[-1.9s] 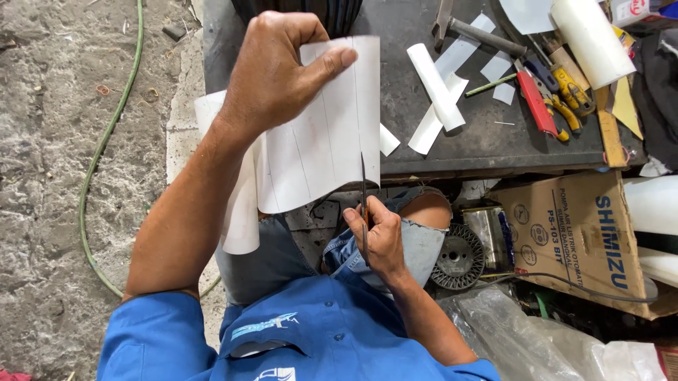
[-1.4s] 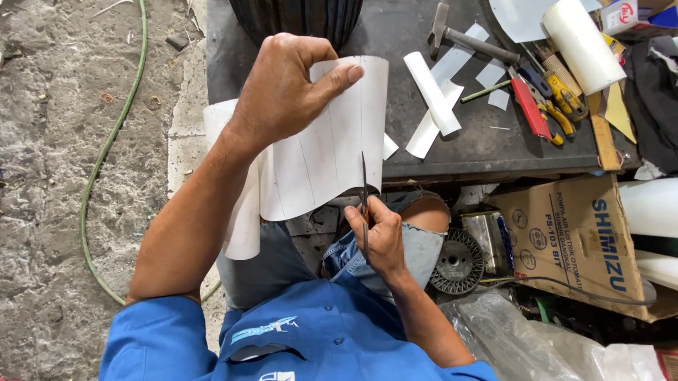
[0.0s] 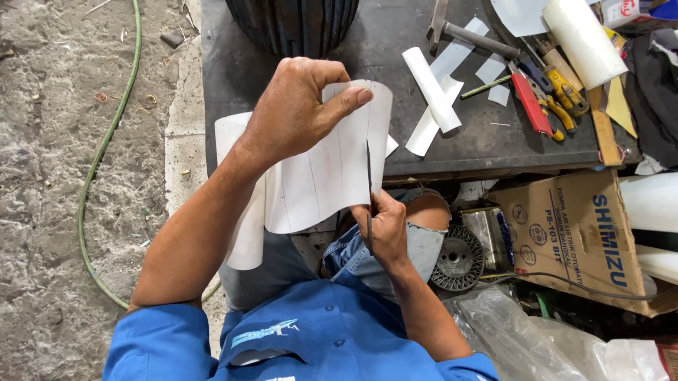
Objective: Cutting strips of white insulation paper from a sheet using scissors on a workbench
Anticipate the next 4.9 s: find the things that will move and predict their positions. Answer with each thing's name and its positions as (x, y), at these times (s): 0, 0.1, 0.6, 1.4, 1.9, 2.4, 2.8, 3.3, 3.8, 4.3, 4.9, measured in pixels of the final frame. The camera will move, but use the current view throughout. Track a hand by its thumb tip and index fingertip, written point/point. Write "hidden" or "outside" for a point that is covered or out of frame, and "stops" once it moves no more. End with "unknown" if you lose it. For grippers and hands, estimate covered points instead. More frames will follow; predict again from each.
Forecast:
white insulation paper sheet with rolled end: (311, 174) (313, 174) (317, 177) (314, 182) (316, 182) (299, 171) (313, 185) (322, 183) (321, 188) (318, 189) (316, 181)
scissors: (370, 197) (371, 198) (374, 196) (380, 196) (381, 186) (376, 198) (386, 191) (383, 172) (379, 168) (374, 164) (373, 149)
left hand: (373, 92)/(341, 110) (373, 92)/(341, 109) (378, 96)/(349, 114) (371, 96)/(344, 117) (372, 97)/(339, 118) (364, 89)/(338, 109) (372, 105)/(336, 122) (373, 103)/(349, 122) (368, 109)/(348, 126) (362, 113)/(337, 133) (357, 97)/(351, 117)
right hand: (355, 202)/(369, 220) (355, 201)/(372, 221) (357, 200)/(370, 215) (362, 201)/(370, 214) (363, 192)/(377, 205) (367, 210)/(354, 215) (380, 214)/(375, 211) (364, 192)/(362, 190) (362, 194)/(357, 188) (362, 192)/(362, 197) (352, 170)/(360, 185)

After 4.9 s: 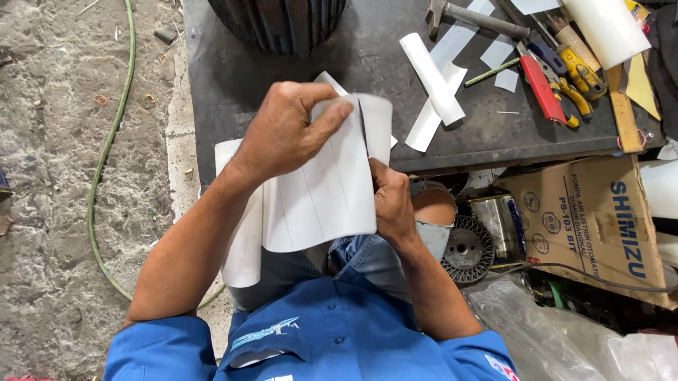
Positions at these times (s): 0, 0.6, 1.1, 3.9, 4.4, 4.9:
white insulation paper sheet with rolled end: (307, 188) (306, 167) (292, 155) hidden hidden (278, 160)
scissors: (369, 150) (374, 132) (414, 104) (346, 214) stops
left hand: (347, 97)/(343, 118) (357, 82)/(343, 103) (335, 66)/(305, 92) unknown
right hand: (346, 174)/(356, 188) (354, 143)/(363, 164) (391, 117)/(383, 135) (331, 229)/(339, 240) (331, 230)/(341, 241) (333, 228)/(348, 242)

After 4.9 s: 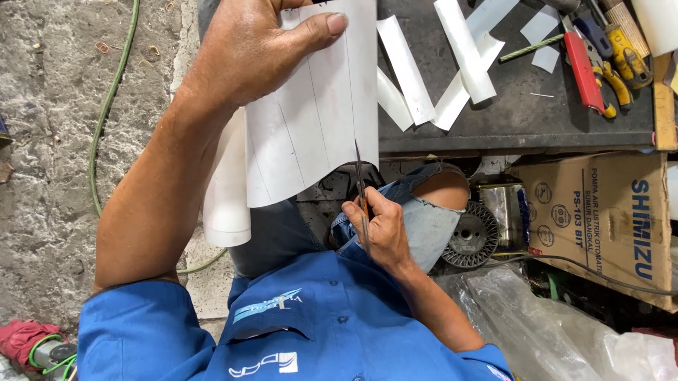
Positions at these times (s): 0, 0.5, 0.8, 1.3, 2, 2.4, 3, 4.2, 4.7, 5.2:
white insulation paper sheet with rolled end: (297, 125) (303, 130) (306, 133) (310, 136) (304, 141) (304, 141) (305, 139) (317, 164) (319, 170) (317, 174)
scissors: (361, 193) (365, 190) (370, 188) (374, 182) (376, 184) (375, 185) (372, 181) (381, 182) (387, 172) (387, 161)
left hand: (338, 16)/(332, 1) (357, 32)/(323, 62) (363, 37)/(321, 67) (368, 41)/(331, 71) (366, 38)/(312, 70) (367, 41)/(320, 73) (367, 42)/(318, 77) (388, 77)/(321, 91) (390, 89)/(337, 110) (390, 99)/(345, 124)
right hand: (345, 203)/(359, 218) (348, 199)/(360, 214) (350, 193)/(370, 212) (352, 185)/(379, 206) (355, 194)/(363, 207) (356, 196)/(358, 205) (354, 193)/(359, 207) (361, 192)/(384, 195) (366, 191)/(389, 200) (377, 179)/(383, 185)

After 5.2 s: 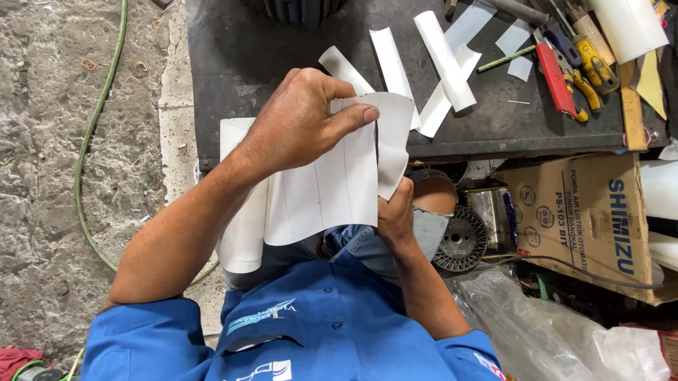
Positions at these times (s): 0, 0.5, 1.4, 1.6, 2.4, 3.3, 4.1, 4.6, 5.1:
white insulation paper sheet with rolled end: (310, 183) (308, 183) (305, 188) (305, 182) (279, 139) (292, 143) (288, 124) (289, 127) (290, 131)
scissors: (377, 169) (376, 169) (375, 166) (374, 159) (385, 91) (403, 129) (365, 193) stops
white paper strip: hidden hidden (395, 156) (392, 150) (424, 54) stops
left hand: (377, 110)/(335, 135) (377, 110)/(324, 128) (368, 113)/(359, 127) (363, 105)/(355, 117) (335, 48)/(293, 70) (322, 79)/(296, 93) (335, 38)/(302, 50) unknown
right hand: (367, 187)/(374, 193) (370, 188)/(393, 178) (348, 165)/(366, 167) (348, 158)/(369, 157) (367, 112)/(365, 127) (373, 159)/(379, 150) (345, 212)/(359, 214) (350, 209)/(353, 220) (349, 210)/(353, 221)

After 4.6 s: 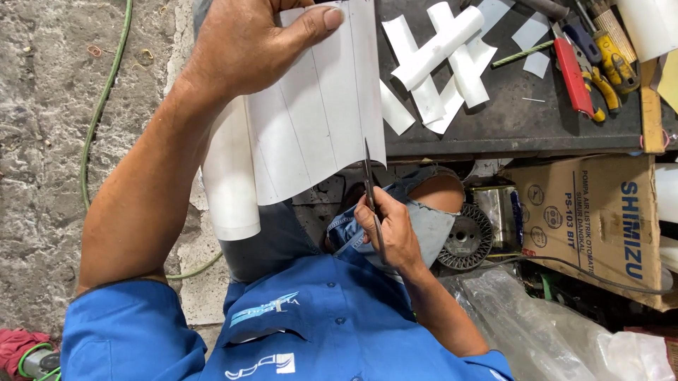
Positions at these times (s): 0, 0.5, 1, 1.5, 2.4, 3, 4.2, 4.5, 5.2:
white insulation paper sheet with rolled end: (295, 121) (296, 125) (297, 128) (303, 137) (308, 145) (306, 151) (315, 161) (314, 163) (320, 166)
scissors: (371, 190) (369, 190) (365, 189) (370, 193) (373, 187) (373, 191) (383, 181) (382, 141) (385, 155)
right hand: (356, 206)/(358, 217) (354, 207)/(358, 218) (351, 207)/(359, 220) (352, 204)/(365, 218) (353, 193)/(382, 214) (355, 198)/(367, 214) (360, 181)/(377, 198) (372, 177)/(388, 200) (366, 184)/(384, 175)

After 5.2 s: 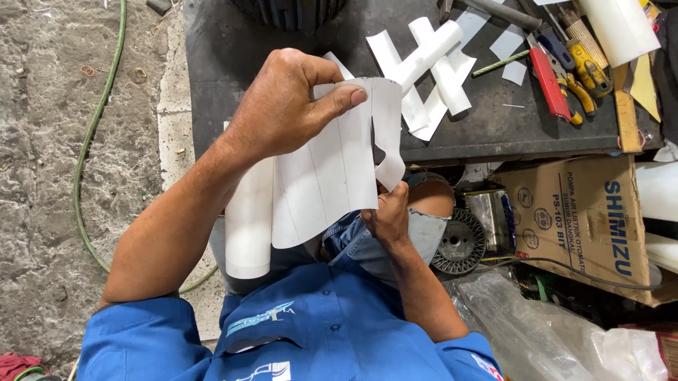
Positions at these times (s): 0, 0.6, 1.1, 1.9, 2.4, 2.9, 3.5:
white insulation paper sheet with rolled end: (312, 177) (315, 184) (315, 185) (309, 169) (268, 134) (271, 131) (315, 111)
scissors: (376, 164) (374, 135) (375, 125) (371, 131) (380, 131) (368, 116) (385, 116)
white paper strip: hidden hidden (394, 142) (391, 136) (426, 52) (397, 55) (397, 55)
left hand: (367, 91)/(320, 112) (370, 104)/(332, 122) (371, 106)/(325, 124) (365, 92)/(330, 109) (303, 47)/(271, 61) (299, 34)/(280, 49) (283, 142)/(281, 140)
right hand: (359, 193)/(376, 183) (364, 188)/(369, 184) (368, 187)/(373, 178) (362, 175)/(375, 151) (356, 152)/(408, 171) (336, 146)/(349, 135) (350, 141)/(364, 134)

